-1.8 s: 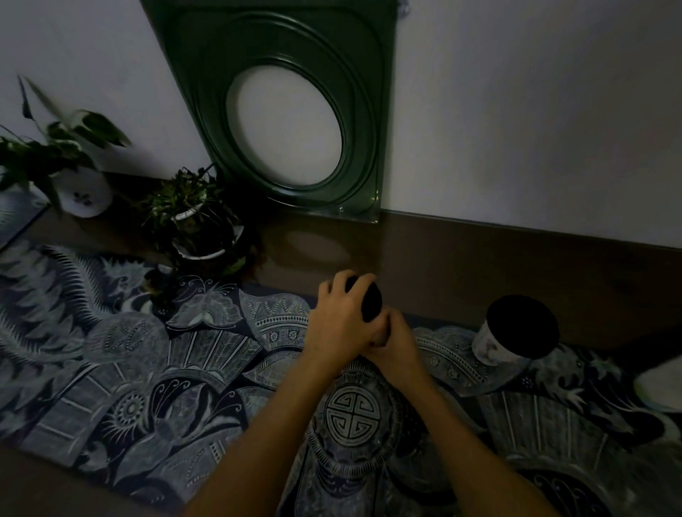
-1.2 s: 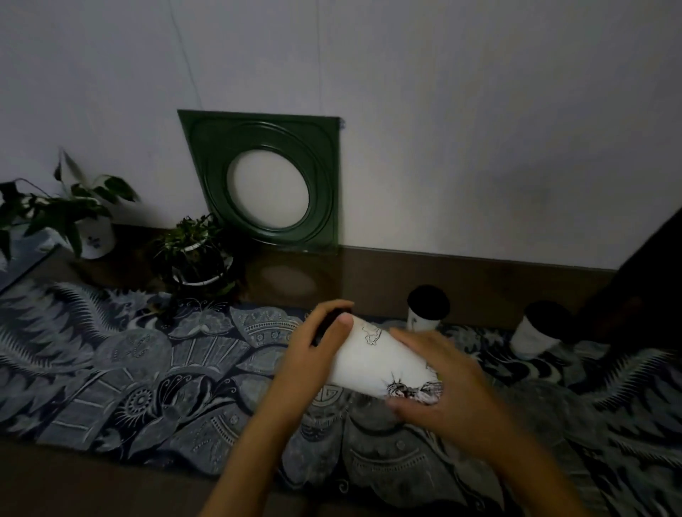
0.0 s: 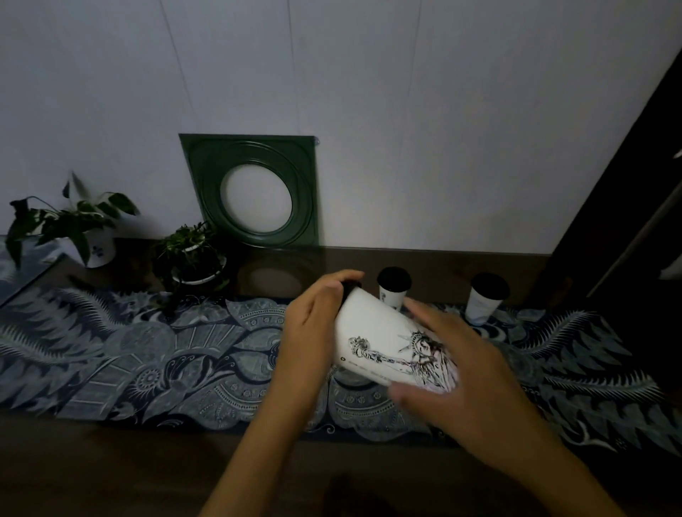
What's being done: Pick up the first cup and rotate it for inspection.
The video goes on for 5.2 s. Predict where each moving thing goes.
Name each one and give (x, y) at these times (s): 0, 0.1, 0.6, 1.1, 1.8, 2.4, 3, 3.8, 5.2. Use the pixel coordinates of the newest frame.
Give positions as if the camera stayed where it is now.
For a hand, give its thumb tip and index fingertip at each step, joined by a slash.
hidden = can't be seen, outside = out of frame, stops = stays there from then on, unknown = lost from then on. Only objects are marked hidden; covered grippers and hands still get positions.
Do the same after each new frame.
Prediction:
white printed paper cup with black lid: (392, 343) (383, 344) (381, 343) (376, 358) (376, 366) (386, 375) (390, 380) (384, 359) (369, 345)
left hand: (337, 283)/(369, 277) (339, 277)/(371, 273) (336, 280)/(365, 276) (326, 278)/(359, 272) (326, 281)/(360, 274) (338, 282)/(368, 276) (330, 282)/(362, 272) (327, 277)/(360, 273) (320, 273)/(352, 269)
right hand: (390, 398)/(400, 308) (386, 412)/(395, 310) (380, 402)/(386, 309) (411, 386)/(387, 321) (386, 423)/(384, 316) (412, 427)/(395, 330) (416, 426)/(395, 347) (387, 429)/(389, 317) (374, 420)/(377, 311)

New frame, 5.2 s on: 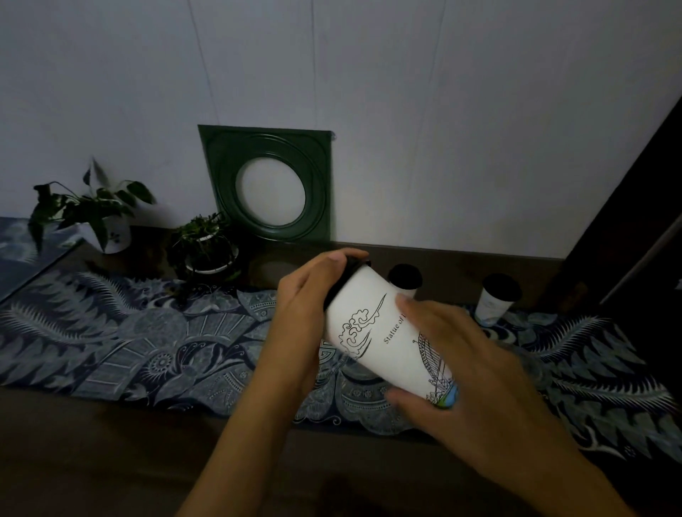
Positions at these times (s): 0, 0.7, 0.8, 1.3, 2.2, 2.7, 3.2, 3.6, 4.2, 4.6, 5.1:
white printed paper cup with black lid: (386, 333) (385, 334) (385, 335) (387, 333) (384, 334) (397, 334) (434, 288) (415, 271) (411, 278) (409, 266) (414, 271)
left hand: (340, 260)/(371, 259) (345, 261)/(376, 260) (339, 259)/(372, 257) (339, 259)/(370, 257) (340, 258)/(368, 250) (344, 259)/(372, 252) (361, 273)/(422, 281) (347, 269)/(413, 282) (359, 272)/(432, 302) (326, 268)/(380, 265) (333, 273)/(385, 271)
right hand: (389, 405)/(396, 300) (385, 404)/(395, 293) (389, 404)/(397, 292) (381, 420)/(386, 302) (383, 404)/(395, 292) (410, 396)/(413, 296) (458, 242)/(459, 186) (437, 209)/(431, 162) (421, 211)/(412, 169) (428, 191)/(457, 173) (439, 201)/(455, 180)

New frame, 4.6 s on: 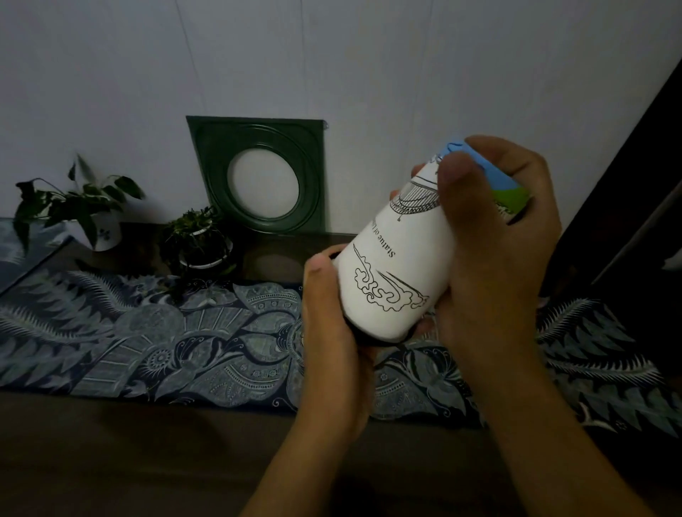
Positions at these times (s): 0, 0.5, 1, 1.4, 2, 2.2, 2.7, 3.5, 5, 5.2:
white printed paper cup with black lid: (416, 245) (421, 250) (426, 253) (425, 261) (419, 266) (424, 266) (418, 278) (413, 252) (383, 234) (390, 245)
left hand: (333, 250)/(384, 247) (340, 255)/(390, 252) (350, 258)/(422, 264) (368, 261)/(432, 282) (366, 267)/(432, 287) (360, 266)/(429, 278) (374, 272)/(444, 298) (340, 267)/(393, 260) (310, 251)/(361, 240) (337, 253)/(396, 267)
right hand: (438, 165)/(462, 150) (451, 173)/(461, 157) (452, 177)/(451, 152) (451, 200)/(441, 146) (455, 198)/(431, 158) (451, 193)/(436, 154) (459, 208)/(410, 164) (421, 197)/(438, 158) (391, 193)/(413, 154) (396, 194)/(397, 150)

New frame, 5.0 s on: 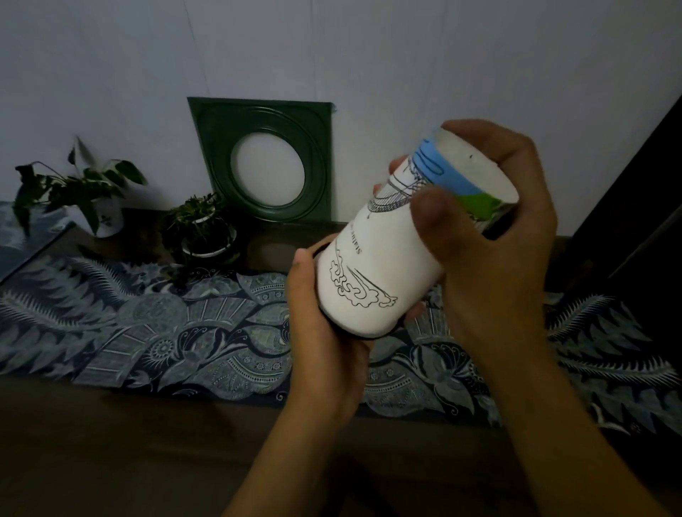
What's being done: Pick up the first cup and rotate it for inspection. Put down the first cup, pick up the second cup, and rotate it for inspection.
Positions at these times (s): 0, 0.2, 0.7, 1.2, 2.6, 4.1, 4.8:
white printed paper cup with black lid: (403, 235) (409, 246) (418, 235) (413, 248) (351, 353) (334, 419) (334, 419)
left hand: (318, 250)/(375, 238) (347, 251)/(412, 267) (342, 243)/(370, 236) (352, 251)/(406, 262) (311, 348)/(332, 337) (303, 404)/(303, 396) (389, 280)/(362, 232)
right hand: (420, 191)/(441, 142) (428, 193)/(422, 137) (453, 166)/(455, 157) (442, 180)/(439, 161) (374, 353)/(361, 328) (355, 397)/(358, 387) (420, 284)/(456, 238)

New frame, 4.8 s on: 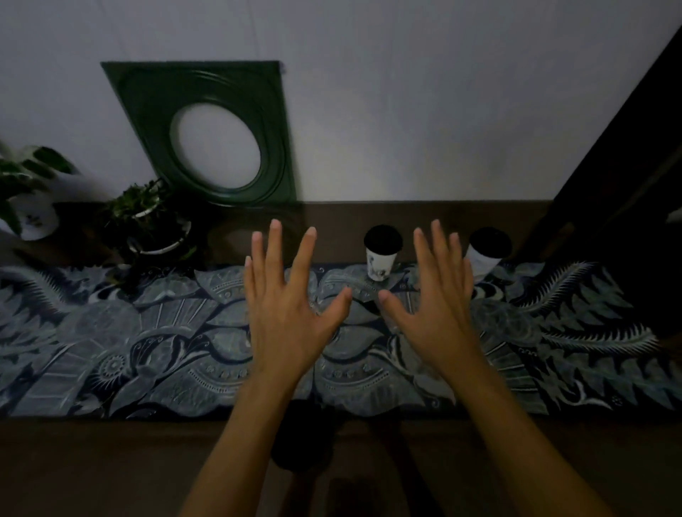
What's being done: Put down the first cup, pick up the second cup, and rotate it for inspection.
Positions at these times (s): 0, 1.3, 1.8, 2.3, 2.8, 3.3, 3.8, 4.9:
white printed paper cup with black lid: (382, 253) (376, 252) (381, 262) (387, 358) (397, 412) (384, 441) (368, 436) (370, 449)
left hand: (347, 286)/(309, 231) (382, 231)/(371, 220) (328, 219)/(357, 216) (312, 283)/(364, 269) (298, 306)/(346, 274) (274, 302)/(337, 274) (268, 308)/(327, 280) (275, 314)/(327, 293)
right hand: (384, 287)/(424, 230) (363, 275)/(372, 256) (388, 304)/(394, 233) (388, 437)/(406, 297) (431, 463)/(406, 342) outside/(393, 377) outside/(383, 370) outside/(377, 373)

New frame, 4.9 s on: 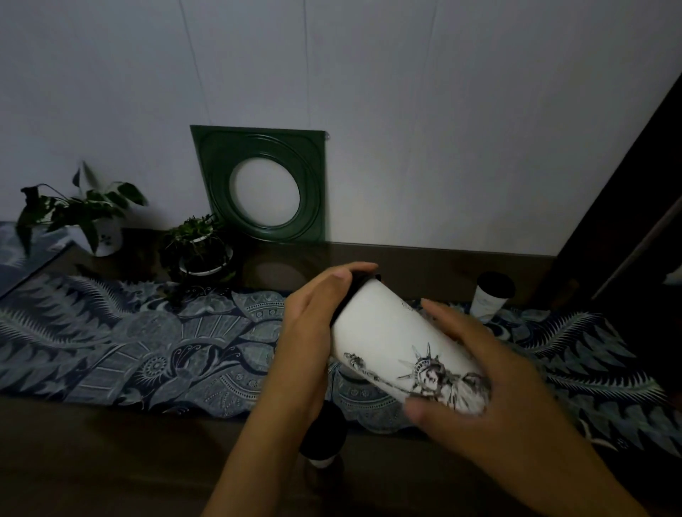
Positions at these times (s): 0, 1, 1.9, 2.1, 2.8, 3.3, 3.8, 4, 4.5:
white printed paper cup with black lid: (403, 350) (397, 351) (402, 348) (399, 333) (393, 330) (403, 333) (401, 330) (398, 335) (393, 337)
left hand: (347, 275)/(375, 271) (340, 268)/(370, 258) (327, 268)/(368, 261) (328, 262)/(364, 266) (330, 261)/(368, 267) (332, 260)/(371, 262) (325, 260)/(366, 259) (324, 263)/(365, 260) (330, 264)/(365, 267)
right hand: (404, 425)/(409, 305) (416, 417)/(421, 300) (435, 349)/(416, 302) (407, 395)/(402, 296) (403, 396)/(396, 292) (427, 323)/(416, 296) (413, 358)/(407, 290) (413, 344)/(408, 309) (399, 390)/(395, 295)

